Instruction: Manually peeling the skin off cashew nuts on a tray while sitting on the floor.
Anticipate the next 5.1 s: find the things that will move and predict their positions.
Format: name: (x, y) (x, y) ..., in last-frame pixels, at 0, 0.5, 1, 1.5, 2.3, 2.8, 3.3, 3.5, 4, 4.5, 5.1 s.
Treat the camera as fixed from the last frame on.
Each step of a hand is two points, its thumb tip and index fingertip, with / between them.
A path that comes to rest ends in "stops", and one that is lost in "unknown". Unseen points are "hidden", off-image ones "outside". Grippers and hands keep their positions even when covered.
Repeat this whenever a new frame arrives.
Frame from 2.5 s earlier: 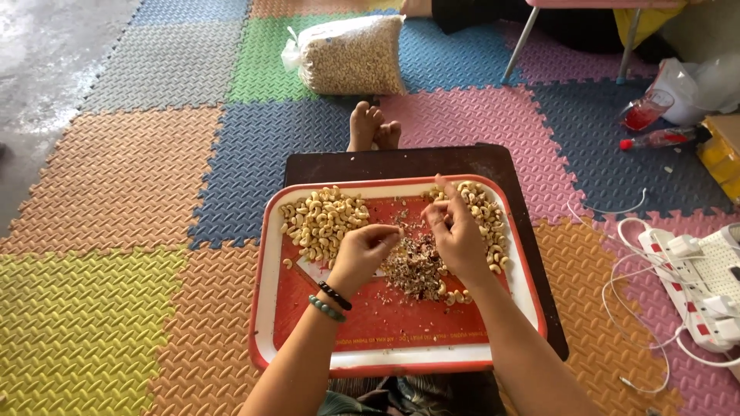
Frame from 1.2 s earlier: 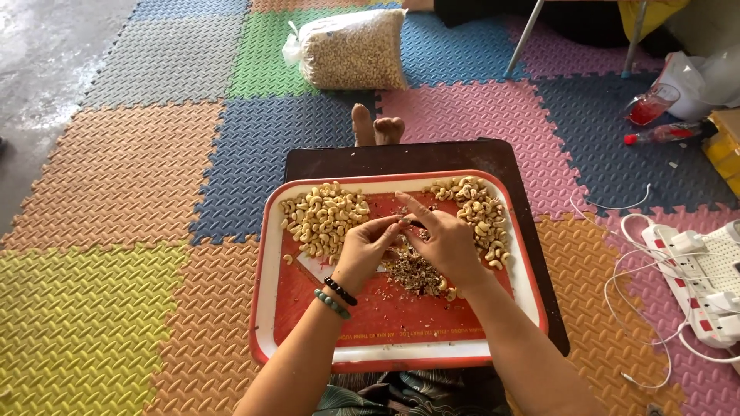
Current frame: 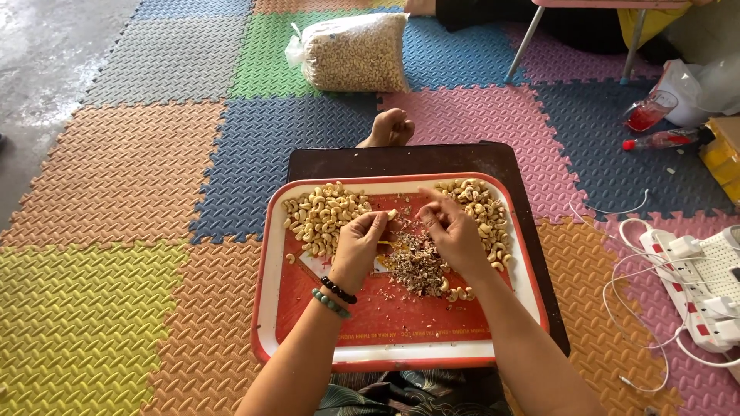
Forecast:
small dark peeling knife: (443, 218) (502, 228) (447, 206) (426, 212) (416, 229) (416, 232) (416, 233) (416, 233) (417, 233) (416, 236) (423, 230)
cashew nut: hidden hidden hidden (410, 223) (386, 213) (387, 215) (386, 215) (386, 215) (387, 215) stops
left hand: (383, 214)/(392, 216) (374, 213)/(364, 194) (393, 229)/(393, 215) (393, 231)/(392, 216) (378, 216)/(381, 207) (382, 219)/(385, 212) stops
right hand: (422, 210)/(420, 191) (443, 199)/(435, 167) (434, 208)/(437, 173) (416, 220)/(416, 179) (397, 228)/(390, 211) (399, 231)/(389, 218) (398, 232)/(390, 220) (399, 233)/(390, 219) (399, 231)/(392, 221) (398, 234)/(390, 226) (407, 223)/(396, 213)

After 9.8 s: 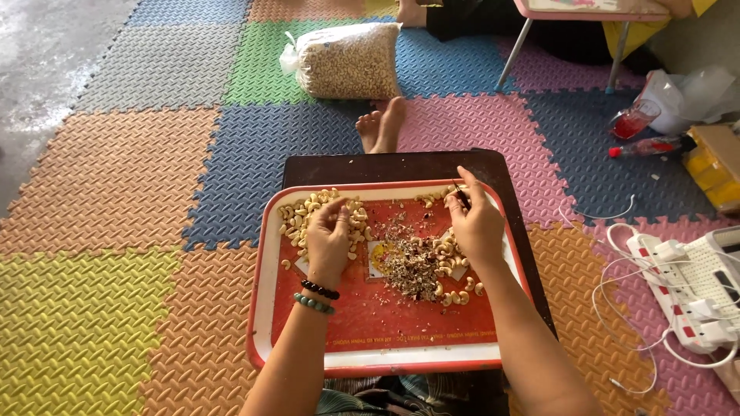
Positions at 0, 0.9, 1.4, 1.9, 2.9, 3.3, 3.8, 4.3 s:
small dark peeling knife: (462, 198) hidden hidden (418, 213) (415, 224) (413, 233) (411, 235) (407, 235)
cashew nut: hidden (411, 213) (406, 223) (401, 233) (393, 223) (384, 218) stops
left hand: (343, 209)/(347, 201) (381, 235)/(384, 223) (384, 235)/(386, 224) (378, 231)/(380, 218) (388, 233)/(391, 220) (380, 226)/(382, 211) (383, 227)/(384, 215) (379, 227)/(384, 217)
right hand: (451, 198)/(463, 167) (414, 208)/(416, 180) (405, 217)/(403, 188) (405, 214)/(406, 186) (390, 230)/(396, 194) (392, 231)/(386, 214) (392, 234)/(385, 219) (395, 228)/(388, 218)

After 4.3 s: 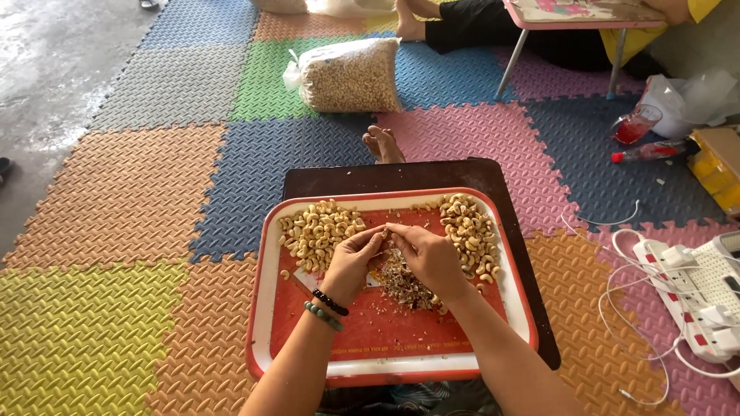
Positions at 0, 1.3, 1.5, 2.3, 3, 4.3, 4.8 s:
small dark peeling knife: (406, 244) (409, 247) (412, 244) (412, 246) hidden hidden (423, 231)
left hand: (379, 236)/(384, 227) (384, 241)/(383, 228) (383, 238)/(383, 226) (376, 233)/(382, 227) (375, 232)/(380, 234) (368, 231)/(370, 221) (394, 242)/(390, 218)
right hand: (394, 237)/(387, 227) (394, 241)/(386, 230) (392, 239)/(384, 227) (393, 243)/(386, 230) (396, 245)/(385, 236) (426, 211)/(417, 180) (401, 230)/(411, 195)

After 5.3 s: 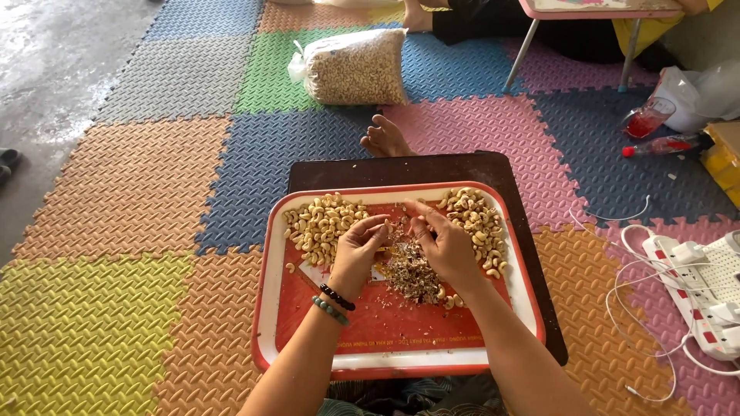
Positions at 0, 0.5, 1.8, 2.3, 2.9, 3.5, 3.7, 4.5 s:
small dark peeling knife: (429, 228) (451, 216) (415, 240) stops
left hand: (384, 226)/(386, 217) (366, 218)/(369, 209) (381, 227)/(384, 217) (380, 227)/(384, 218) (380, 226)/(385, 220) (380, 228)/(386, 222) (379, 228)/(387, 224) (384, 232)/(391, 226)
right hand: (409, 223)/(404, 201) (430, 219)/(442, 178) (396, 239)/(388, 224) (397, 238)/(391, 229) (398, 238)/(393, 231) stops

